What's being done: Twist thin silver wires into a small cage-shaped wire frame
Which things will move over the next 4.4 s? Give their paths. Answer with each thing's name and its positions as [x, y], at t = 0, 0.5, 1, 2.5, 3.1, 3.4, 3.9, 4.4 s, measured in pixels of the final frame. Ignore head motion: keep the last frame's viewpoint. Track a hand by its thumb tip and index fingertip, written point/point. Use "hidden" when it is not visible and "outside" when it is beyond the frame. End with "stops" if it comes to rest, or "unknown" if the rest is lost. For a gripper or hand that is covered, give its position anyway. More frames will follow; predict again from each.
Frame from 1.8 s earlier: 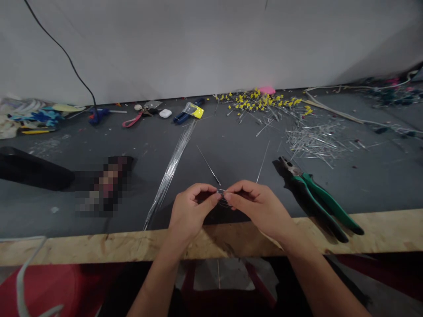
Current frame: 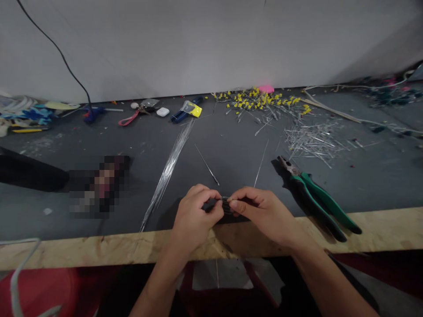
small silver wire cage frame: [225, 205] [225, 199] [223, 200] [222, 199] [221, 199] [217, 202] [212, 205] [212, 209]
left hand: [217, 202]/[221, 202] [218, 196]/[223, 194] [217, 197]/[221, 195] [218, 197]/[219, 194] [215, 200]/[221, 193] [212, 201]/[217, 201] [206, 207]/[212, 210] [205, 208]/[212, 216]
right hand: [231, 202]/[228, 206] [231, 197]/[227, 199] [229, 196]/[226, 200] [228, 192]/[225, 196] [225, 196]/[219, 198] [221, 199]/[216, 197] [215, 202]/[211, 205] [215, 205]/[212, 208]

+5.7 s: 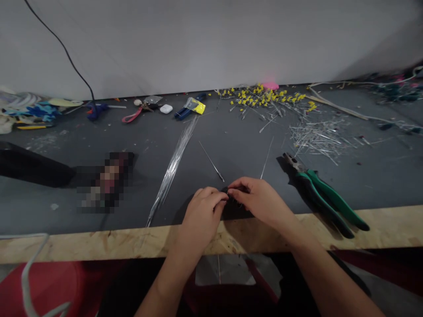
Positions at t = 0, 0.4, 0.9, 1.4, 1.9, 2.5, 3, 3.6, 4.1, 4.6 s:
small silver wire cage frame: [226, 193] [228, 192] [227, 194] [226, 191] [231, 185] [231, 188] [230, 188] [231, 195] [232, 196] [233, 199]
left hand: [223, 200]/[230, 201] [223, 199]/[229, 199] [224, 201]/[228, 202] [221, 198]/[221, 197] [221, 189]/[225, 186] [227, 192]/[226, 185] [228, 192]/[231, 183] [232, 196]/[232, 192] [226, 199]/[235, 199] [228, 205]/[236, 208]
right hand: [230, 190]/[227, 192] [233, 193]/[229, 189] [235, 195]/[228, 191] [234, 194]/[228, 187] [239, 187]/[232, 180] [239, 186]/[239, 179] [235, 186]/[233, 183] [235, 190]/[231, 191] [235, 193]/[230, 192] [236, 196]/[232, 196]

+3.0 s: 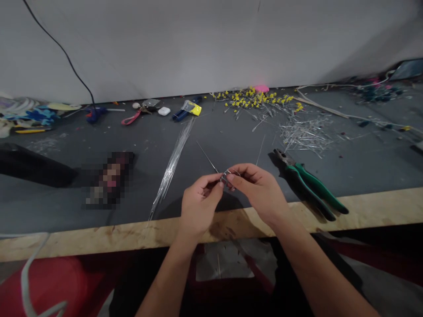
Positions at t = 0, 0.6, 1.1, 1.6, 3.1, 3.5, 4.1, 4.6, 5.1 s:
small silver wire cage frame: [225, 179] [226, 185] [227, 186] [228, 188] [229, 196] [229, 196] [226, 194] [223, 192] [226, 188]
left hand: [223, 182]/[226, 175] [227, 186]/[227, 183] [222, 190]/[230, 189] [223, 194]/[231, 196] [225, 199]/[228, 209] [224, 200]/[226, 210] [222, 198]/[223, 211] [220, 195]/[220, 207] [221, 194]/[227, 196]
right hand: [229, 176]/[227, 174] [230, 180]/[226, 182] [229, 183]/[225, 183] [230, 185]/[227, 185] [229, 190]/[228, 194] [228, 191]/[228, 196] [227, 192]/[225, 197] [225, 189]/[223, 193] [226, 187]/[224, 186]

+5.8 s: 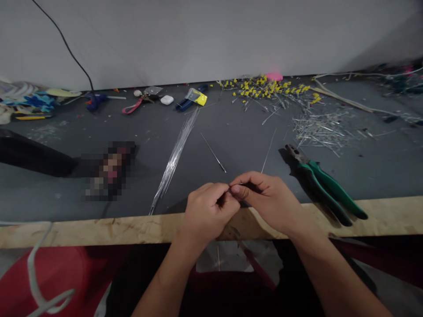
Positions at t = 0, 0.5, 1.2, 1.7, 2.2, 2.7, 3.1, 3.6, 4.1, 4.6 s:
small silver wire cage frame: [231, 189] [231, 190] [232, 179] [230, 185] [232, 180] [235, 179] [238, 184] [240, 178] [241, 188] [241, 195]
left hand: [226, 194]/[229, 205] [227, 194]/[229, 206] [223, 182]/[232, 183] [223, 178]/[227, 174] [243, 194]/[231, 166] [235, 186]/[232, 169] [228, 188]/[241, 188] [237, 187]/[236, 166] [241, 206]/[242, 170] [242, 209]/[244, 180]
right hand: [232, 188]/[229, 190] [233, 187]/[228, 189] [237, 183]/[234, 174] [236, 187]/[231, 179] [240, 179]/[238, 174] [243, 175]/[240, 173] [245, 174]/[239, 169] [248, 171]/[244, 166] [246, 180]/[239, 177] [244, 184]/[242, 189]

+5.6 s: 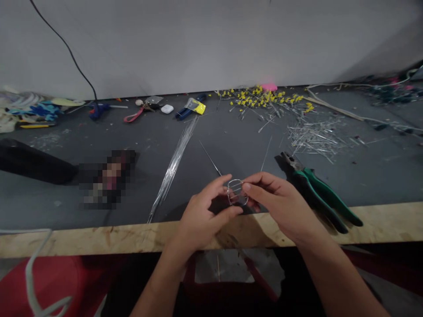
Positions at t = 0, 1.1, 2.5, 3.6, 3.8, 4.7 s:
small silver wire cage frame: [237, 193] [235, 206] [220, 193] stops
single thin silver wire: [265, 158] [265, 158] [265, 158] [252, 176] [245, 177] [252, 182]
left hand: [239, 209]/[233, 176] [245, 222]/[241, 197] [218, 194]/[216, 189] [201, 200]/[211, 191] [209, 207]/[219, 193] [222, 202]/[226, 191]
right hand: [242, 185]/[240, 188] [239, 195]/[239, 202] [244, 193]/[240, 192] [264, 221]/[249, 199] [269, 224]/[252, 207] [252, 214]/[246, 220]

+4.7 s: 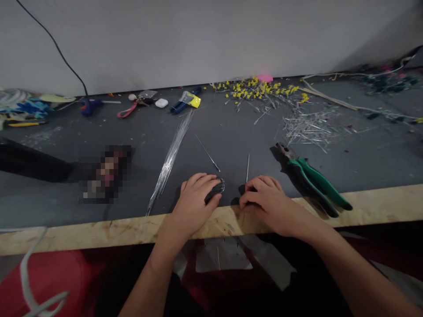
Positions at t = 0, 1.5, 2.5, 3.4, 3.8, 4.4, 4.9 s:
single thin silver wire: [247, 172] [253, 170] [225, 154] [238, 145] [240, 151] [251, 152] [250, 153]
green-handled pliers: [311, 177] [311, 177] hidden [267, 205] [267, 200] [270, 189] [269, 187]
left hand: [219, 193]/[222, 183] [221, 195]/[222, 194] [192, 178]/[194, 179] [200, 171]/[202, 172] [201, 172]/[202, 174] [212, 177]/[208, 172] [221, 190]/[220, 178]
right hand: [248, 203]/[242, 210] [289, 151]/[294, 149] unknown

